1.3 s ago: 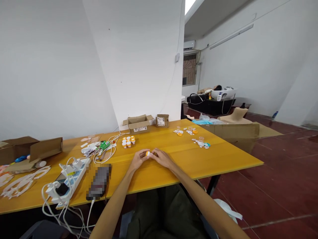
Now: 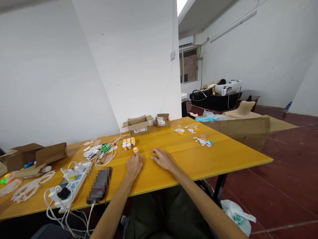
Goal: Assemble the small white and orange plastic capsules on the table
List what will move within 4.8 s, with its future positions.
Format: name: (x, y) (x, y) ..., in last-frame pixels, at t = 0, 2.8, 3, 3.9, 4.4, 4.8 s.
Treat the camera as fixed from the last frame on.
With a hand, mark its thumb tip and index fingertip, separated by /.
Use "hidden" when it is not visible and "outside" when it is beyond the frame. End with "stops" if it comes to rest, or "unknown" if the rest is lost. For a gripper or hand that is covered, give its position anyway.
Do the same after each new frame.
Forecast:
clear plastic capsule shell: (179, 127) hidden hidden (168, 137) (165, 138) (163, 139)
left hand: (139, 158)/(137, 155) (142, 159)/(143, 161) (142, 160)/(143, 161) (142, 156)/(143, 157) stops

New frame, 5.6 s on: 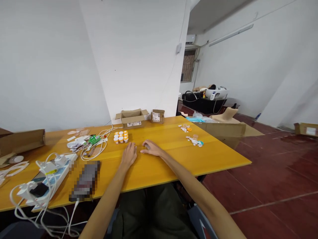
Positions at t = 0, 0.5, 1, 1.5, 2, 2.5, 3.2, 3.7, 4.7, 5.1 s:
clear plastic capsule shell: (146, 146) (147, 146) (148, 146) (153, 143) stops
small white plastic insert: hidden hidden hidden (149, 151) (149, 151) (150, 152) (152, 152) (154, 152) (156, 152) (151, 154)
left hand: (134, 148)/(136, 147) (144, 153)/(144, 147) (145, 154)/(146, 149) (143, 153)/(143, 152) (141, 150)/(144, 150) (145, 155)/(150, 152) (146, 156)/(151, 153) (147, 157)/(151, 156) (149, 157)/(149, 155) (147, 157)/(148, 154)
right hand: (140, 153)/(142, 148) (140, 146)/(140, 143) (142, 149)/(143, 148) (150, 141)/(150, 142) (153, 147)/(154, 148) (149, 154)/(150, 154) (153, 151)/(151, 152) (154, 151)/(151, 152) (156, 150)/(154, 152) (157, 151)/(155, 153)

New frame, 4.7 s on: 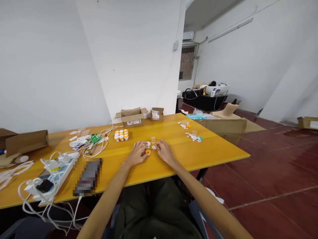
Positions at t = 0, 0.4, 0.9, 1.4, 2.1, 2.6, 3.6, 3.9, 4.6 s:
orange capsule base: (148, 152) (147, 151) (147, 150) (147, 151) (148, 151) (147, 151) (139, 146) stops
small white plastic insert: (155, 147) (148, 149) stops
left hand: (149, 153)/(149, 152) (147, 153)/(148, 150) (148, 153)/(149, 151) (149, 154)/(151, 151) (149, 154)/(151, 151) (149, 154)/(151, 151) (139, 148)/(139, 146) stops
right hand: (156, 146)/(154, 148) (157, 148)/(155, 149) (151, 149)/(148, 151) (150, 151)/(147, 152) (151, 150)/(147, 151) (150, 150)/(146, 152) (155, 150)/(150, 150) (156, 148)/(154, 150) (150, 155)/(149, 157)

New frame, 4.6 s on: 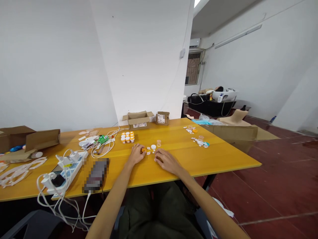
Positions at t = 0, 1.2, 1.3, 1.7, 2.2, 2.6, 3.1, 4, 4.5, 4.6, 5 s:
orange capsule base: (144, 150) (154, 154) (155, 154) (156, 157) (155, 159) stops
small white plastic insert: (154, 151) (154, 151) (154, 151) (161, 150) (161, 150) (161, 150) hidden hidden hidden hidden hidden
left hand: (144, 152)/(145, 150) (156, 157)/(158, 153) (156, 158)/(158, 154) (157, 160)/(160, 157) (156, 162)/(158, 158) (153, 162)/(156, 159) (150, 155)/(152, 154) (147, 152)/(148, 153) (146, 152)/(150, 152) (148, 153)/(151, 153) (150, 156)/(152, 156)
right hand: (155, 159)/(154, 161) (163, 151)/(160, 151) (163, 151)/(160, 151) (162, 151)/(158, 151) (162, 152)/(158, 152) (160, 153)/(156, 152) (158, 153)/(154, 153) (152, 161)/(152, 158) (161, 150)/(157, 150) (161, 152)/(157, 153) (161, 152)/(158, 154)

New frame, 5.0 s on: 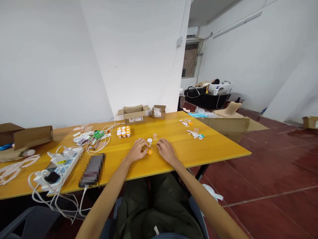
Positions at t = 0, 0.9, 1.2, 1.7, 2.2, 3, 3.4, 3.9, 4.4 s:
left hand: (146, 150)/(148, 149) (145, 148)/(151, 147) (146, 148)/(149, 148) (146, 148)/(148, 149) (145, 148)/(147, 150) (146, 150)/(147, 150) (152, 155)/(150, 152) stops
right hand: (157, 145)/(154, 147) (154, 147)/(149, 147) (155, 147)/(150, 145) (156, 145)/(153, 146) (152, 144)/(149, 144) (150, 143)/(148, 144) (151, 142)/(149, 145) (151, 148)/(150, 151) (152, 149)/(150, 152)

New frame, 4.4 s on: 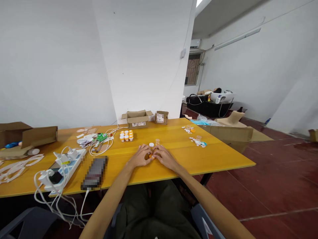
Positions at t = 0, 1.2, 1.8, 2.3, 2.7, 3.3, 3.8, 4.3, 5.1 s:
left hand: (154, 159)/(153, 157) (153, 159)/(153, 157) (152, 159)/(154, 157) (148, 153)/(151, 153) (148, 153)/(150, 155) (148, 153)/(149, 155) (149, 151)/(150, 154) (150, 152)/(151, 155) (148, 156)/(151, 157)
right hand: (154, 155)/(152, 158) (154, 155)/(152, 158) (161, 151)/(159, 153) (157, 152)/(155, 152) (151, 160)/(150, 155) stops

